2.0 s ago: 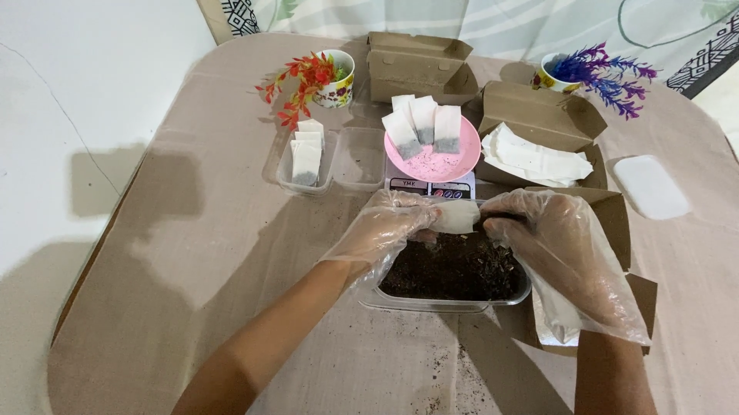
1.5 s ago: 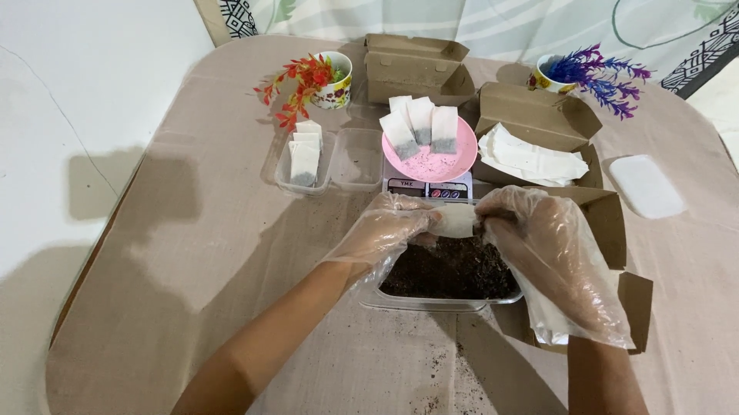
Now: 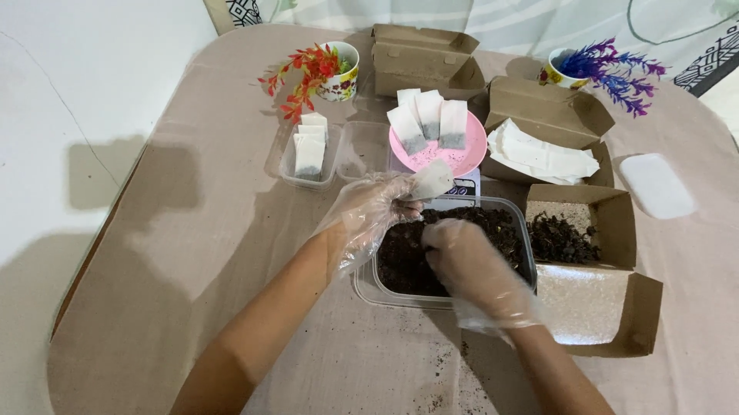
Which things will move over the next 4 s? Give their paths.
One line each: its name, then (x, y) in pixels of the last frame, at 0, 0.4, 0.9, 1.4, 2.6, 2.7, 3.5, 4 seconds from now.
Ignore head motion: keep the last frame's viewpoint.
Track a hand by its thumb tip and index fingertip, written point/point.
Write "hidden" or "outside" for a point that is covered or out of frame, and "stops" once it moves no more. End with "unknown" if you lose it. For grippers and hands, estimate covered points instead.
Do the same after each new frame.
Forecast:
white tea bag: (431, 181) (451, 203) (457, 214) (447, 198) (450, 199) (455, 207) (454, 200) (475, 204)
left hand: (413, 184)/(414, 181) (437, 202)/(435, 196) (441, 206)/(447, 209) (428, 199)/(432, 194) (435, 194)/(437, 195) (438, 199)/(443, 200) (442, 194)/(444, 198) (452, 238)/(459, 222)
right hand: (431, 254)/(429, 257) (483, 218)/(479, 208) (496, 216)/(477, 205) (503, 228)/(469, 221) (482, 227)/(476, 214) (484, 220)/(476, 210) (467, 239)/(472, 205) (482, 211)/(493, 198)

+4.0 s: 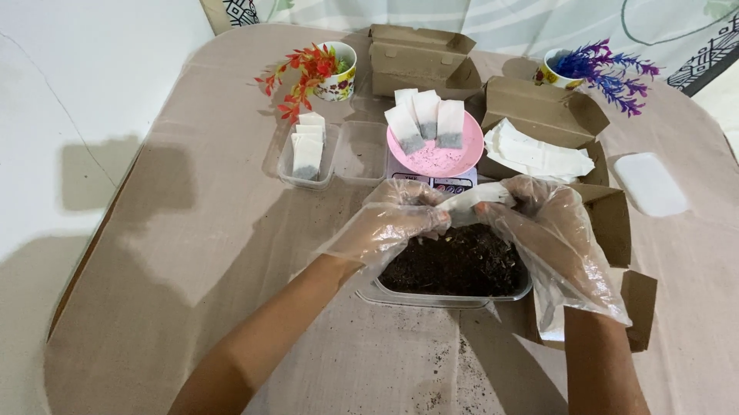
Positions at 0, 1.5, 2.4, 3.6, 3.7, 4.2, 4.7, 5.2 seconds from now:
white tea bag: (471, 203) (457, 189) (463, 195) (465, 193) (472, 191) (451, 187) (456, 181) (457, 187)
left hand: (449, 236)/(456, 220) (438, 205)/(441, 204) (454, 205)/(450, 213) (452, 201)/(437, 187) (455, 205)/(442, 187) (458, 192)/(434, 181) (453, 194)/(435, 185) (454, 206)/(437, 194)
right hand: (478, 209)/(489, 196) (460, 229)/(456, 220) (468, 201)/(462, 191) (458, 208)/(460, 186) (462, 209)/(461, 186) (449, 202)/(463, 188) (464, 204)/(478, 196) (493, 201)/(503, 195)

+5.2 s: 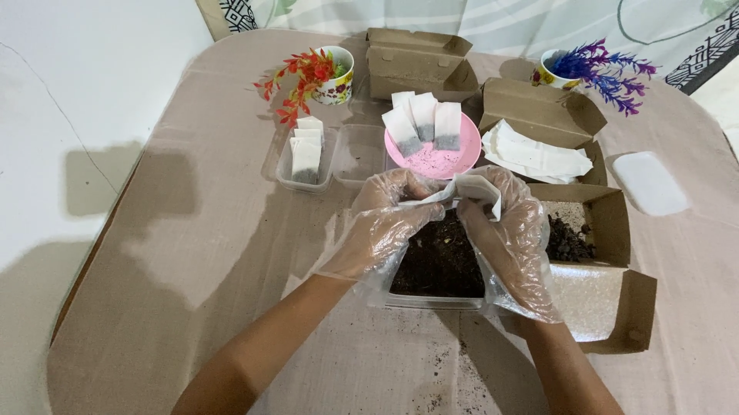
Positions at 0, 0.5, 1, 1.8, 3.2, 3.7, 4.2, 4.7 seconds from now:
white tea bag: (455, 188) (455, 188) (440, 197) (458, 201) (453, 137) stops
white tea bag: (402, 133) (402, 133) (402, 133) (402, 133) (402, 133) (402, 133) (397, 128) (413, 145)
left hand: (452, 206)/(435, 195) (456, 204)/(440, 193) (429, 168)/(416, 183) (442, 229)/(455, 220) (425, 196)/(425, 210) (420, 197)/(420, 205) (419, 202)/(416, 206) (426, 185)/(415, 165)
right hand: (492, 201)/(502, 195) (446, 194)/(452, 186) (445, 199)/(444, 184) (465, 196)/(473, 191) (470, 123)/(465, 115) (417, 120)/(406, 96) (384, 109)/(387, 99) (451, 146)/(446, 162)

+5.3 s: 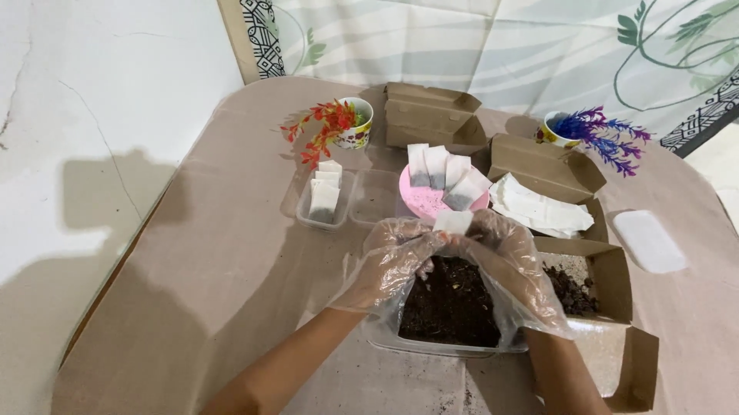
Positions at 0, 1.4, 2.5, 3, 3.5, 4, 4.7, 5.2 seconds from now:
white tea bag: (451, 226) (446, 242) (449, 245) (446, 243) (449, 254) (450, 251) (444, 255) (455, 248)
left hand: (436, 237)/(439, 236) (457, 236)/(454, 232) (455, 242)/(447, 229) (452, 235)/(441, 232) (452, 241)/(441, 243) (447, 236)/(431, 251) (437, 228)/(441, 225) (439, 253)/(442, 244)
right hand: (448, 241)/(452, 228) (456, 234)/(459, 219) (450, 235)/(451, 231) (456, 241)/(452, 231) (457, 239)/(453, 238) (462, 246)/(458, 242) (470, 261)/(467, 262) (478, 236)/(476, 235)

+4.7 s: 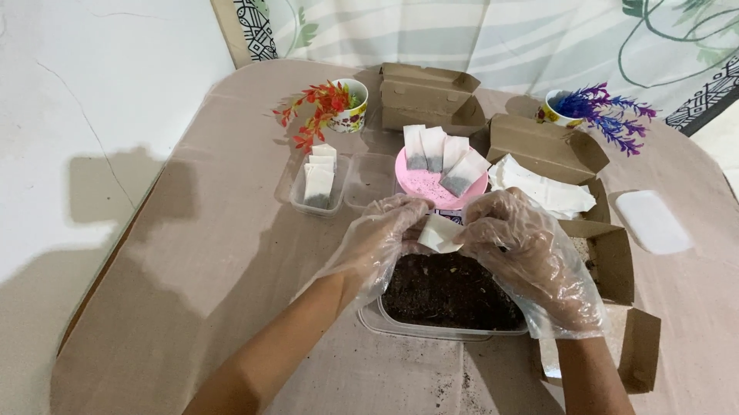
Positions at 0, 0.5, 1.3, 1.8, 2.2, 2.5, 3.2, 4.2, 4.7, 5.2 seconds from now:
white tea bag: (440, 235) (452, 228) (308, 183) (312, 190) stops
white tea bag: (415, 146) (415, 146) (415, 146) (415, 146) (413, 147) (408, 145) (442, 202) (453, 215) (451, 233) (444, 238)
left hand: (433, 208)/(438, 206) (436, 234)/(439, 226) (430, 247)/(439, 245) (424, 235)/(435, 241) (425, 232)/(429, 240) (425, 234)/(432, 244) (452, 217)/(442, 209) (456, 224)/(447, 216) (459, 222)/(446, 212) (460, 217)/(451, 210)
right hand: (467, 242)/(463, 242) (475, 215)/(473, 214) (317, 172)/(325, 183) (363, 114)/(352, 120) (418, 124)/(404, 109) (407, 120)/(401, 125) (449, 193)/(446, 177) (446, 215)/(450, 202) (465, 217)/(464, 201) (449, 227)/(446, 210)

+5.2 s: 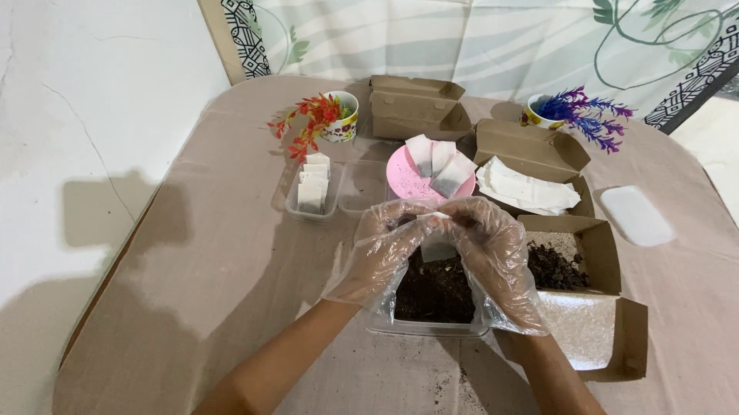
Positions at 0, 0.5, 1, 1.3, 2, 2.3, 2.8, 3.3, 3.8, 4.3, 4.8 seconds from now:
white tea bag: (438, 236) (439, 235) (437, 234) (434, 233) (435, 231) (436, 230) (434, 233) (438, 241) (443, 223) (317, 191) (306, 197)
left hand: (452, 215)/(443, 209) (436, 214)/(431, 207) (443, 220)/(433, 206) (440, 217)/(429, 211) (443, 228)/(438, 218) (442, 222)/(435, 224) (435, 219)/(426, 229) (448, 240)/(447, 244) (436, 247)/(442, 245) (436, 256)/(432, 255) (423, 255)/(420, 248)
right hand: (442, 225)/(439, 209) (445, 218)/(443, 218) (436, 219)/(439, 214) (439, 221)/(438, 211) (444, 223)/(441, 216) (448, 220)/(447, 219) (445, 233)/(441, 224) (439, 232)/(433, 232) (457, 210)/(455, 208) (320, 182)/(324, 181) (307, 194)/(313, 186)

